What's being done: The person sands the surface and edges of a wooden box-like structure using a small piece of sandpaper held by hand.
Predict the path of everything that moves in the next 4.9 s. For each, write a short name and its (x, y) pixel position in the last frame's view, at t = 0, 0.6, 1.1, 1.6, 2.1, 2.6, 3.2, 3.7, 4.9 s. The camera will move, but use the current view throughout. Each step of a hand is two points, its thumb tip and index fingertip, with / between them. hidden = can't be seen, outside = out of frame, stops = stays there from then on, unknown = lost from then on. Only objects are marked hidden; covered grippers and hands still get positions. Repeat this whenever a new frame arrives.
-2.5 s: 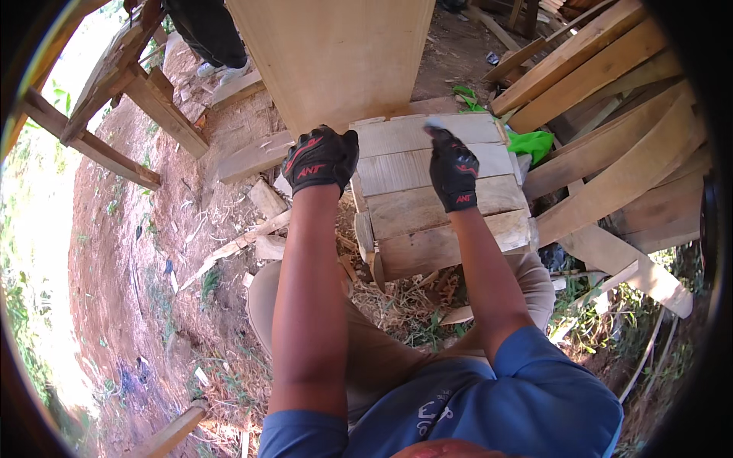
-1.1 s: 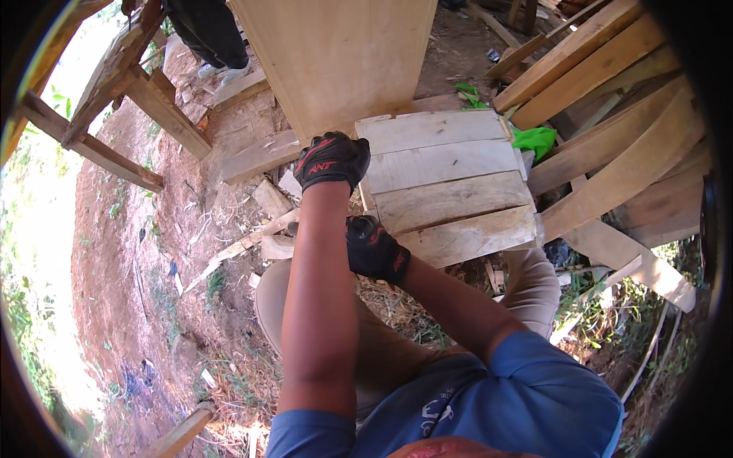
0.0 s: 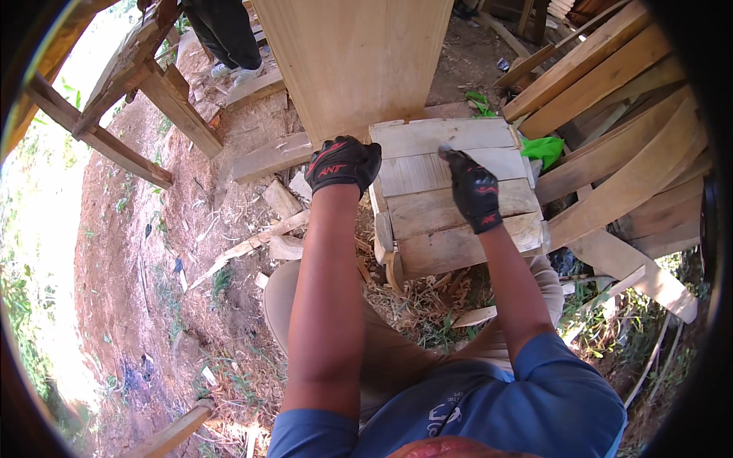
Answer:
small sandpaper piece: (447, 151) (424, 169) (419, 169) (466, 162) (470, 149) (468, 148) (475, 151) (470, 162) (479, 162)
left hand: (374, 146)/(350, 152) (378, 151)/(355, 156) (378, 155)/(357, 160) (439, 146)/(432, 142) (463, 176)/(448, 139) (454, 162)/(448, 141) (455, 167)/(464, 133) (458, 175)/(470, 145) (467, 189)/(466, 163)
right hand: (457, 167)/(445, 155) (422, 190)/(425, 184) (421, 190)/(417, 182) (487, 148)/(473, 142) (487, 144)/(472, 139) (487, 142)/(472, 139) (496, 147)/(475, 147) (486, 146)/(466, 154) (476, 159)/(467, 170)

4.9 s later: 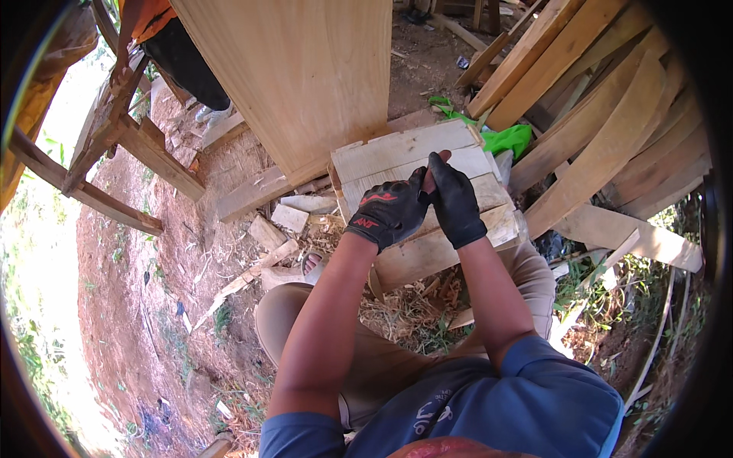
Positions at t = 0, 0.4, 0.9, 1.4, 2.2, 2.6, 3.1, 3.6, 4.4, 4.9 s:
small sandpaper piece: (435, 168) (436, 180) (429, 180) (381, 173) (381, 171) (381, 172) (359, 178) (353, 193) (358, 167) (359, 160)
left hand: (427, 196)/(424, 172) (429, 206)/(425, 189) (427, 225)/(414, 206) (324, 150)/(310, 150) (328, 145)/(313, 154) (326, 149)/(311, 158) (320, 154)/(302, 160) (321, 152)/(303, 160) (438, 271)/(438, 254) (443, 259)/(455, 236)
right hand: (432, 166)/(426, 178) (438, 170)/(428, 194) (422, 174)/(424, 198) (365, 186)/(377, 184) (367, 188)/(377, 186) (361, 188)/(375, 191) (346, 195)/(355, 193) (344, 212)/(353, 209) (350, 179)/(363, 179) (348, 184)/(358, 186)

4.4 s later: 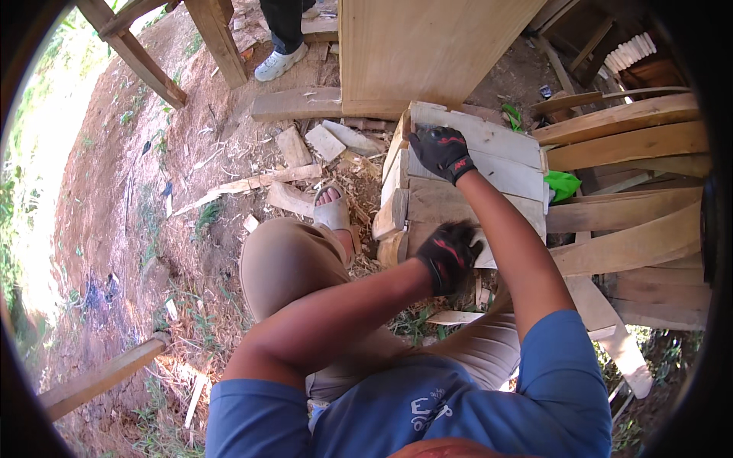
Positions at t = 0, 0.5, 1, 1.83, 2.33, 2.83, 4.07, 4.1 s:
small sandpaper piece: (427, 129) (435, 123) (409, 148) (397, 159) (408, 152) (407, 165) (412, 133) (411, 131)
left hand: (461, 266)/(466, 250) (466, 256)/(488, 241) (464, 256)/(482, 245) (463, 262)/(478, 248) (468, 262)/(484, 246) (463, 245)/(471, 227) (470, 270)/(486, 242) (469, 270)/(485, 241)
right hand: (414, 136)/(424, 142) (414, 139)/(420, 147) (399, 157)/(404, 159) (384, 165)/(390, 161) (390, 167)/(396, 174) (384, 170)/(390, 175) (389, 144)/(395, 149) (389, 141)/(396, 148)

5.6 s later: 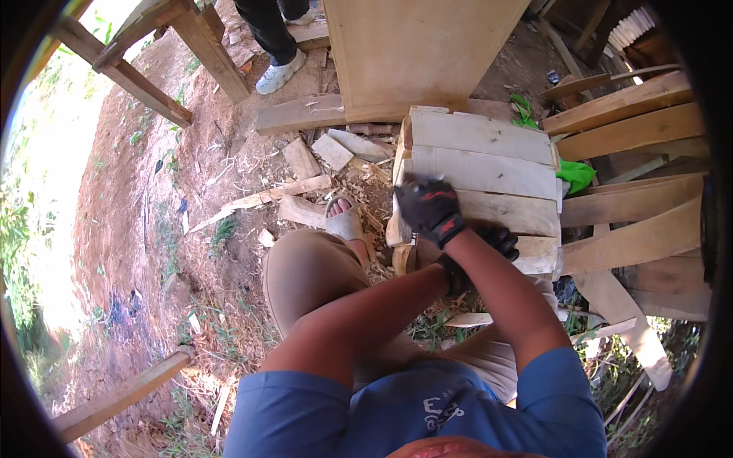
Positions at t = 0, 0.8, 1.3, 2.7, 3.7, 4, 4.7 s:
small sandpaper piece: (421, 180) (385, 122) (328, 157) (540, 167) stops
left hand: (499, 276)/(515, 252) (489, 252)/(507, 249) (484, 272)/(491, 264) (494, 274)/(520, 250) (403, 94)/(386, 96) (397, 41)/(381, 38) (486, 269)/(480, 263)
right hand: (400, 190)/(409, 194) (374, 127)/(386, 131) (321, 173)/(326, 170) (525, 159)/(528, 172) (518, 159)/(519, 172) (517, 158)/(518, 171) (519, 155)/(524, 167)

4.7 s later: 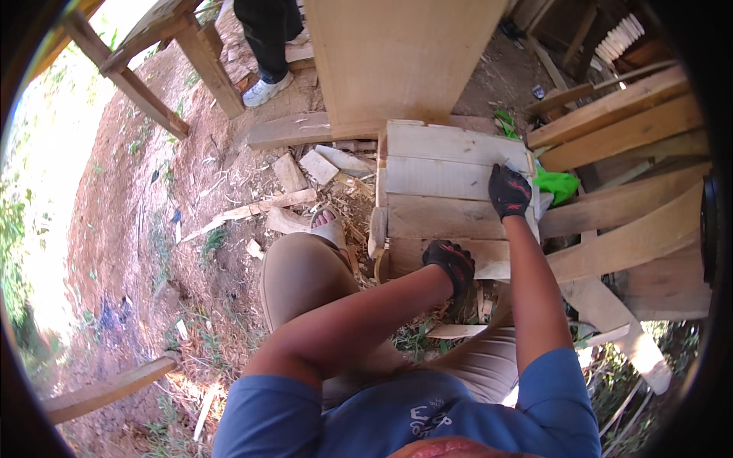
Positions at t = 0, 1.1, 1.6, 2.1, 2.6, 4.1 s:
small sandpaper piece: (515, 169) (426, 131) (409, 143) (414, 161) (423, 175) (376, 185)
left hand: (463, 275)/(458, 269) (461, 267)/(459, 258) (460, 277)/(459, 266) (454, 310)/(447, 299) (451, 306)/(446, 297) (463, 244)/(485, 235)
right hand: (495, 164)/(501, 176) (410, 142)/(423, 146) (397, 147)/(408, 150) (398, 173)/(409, 177) (403, 188)/(416, 193) (368, 206)/(380, 205)

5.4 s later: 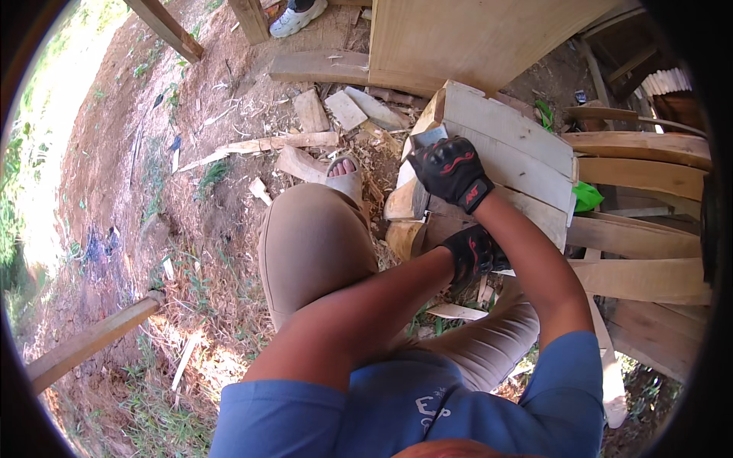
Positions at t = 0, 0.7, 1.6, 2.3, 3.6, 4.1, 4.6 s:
small sandpaper piece: (429, 137) (475, 111) (425, 122) (406, 162) (555, 195) (543, 207) (564, 228)
left hand: (493, 262)/(509, 254) (493, 265)/(513, 255) (499, 262)/(511, 252) (489, 230)/(493, 227) (499, 273)/(527, 271) (494, 275)/(518, 274) (469, 312)/(475, 307)
right hand: (409, 170)/(420, 165) (451, 127)/(454, 126) (414, 139)/(421, 139) (398, 187)/(405, 185) (541, 195)/(545, 207) (527, 210)/(531, 214) (549, 222)/(549, 229)

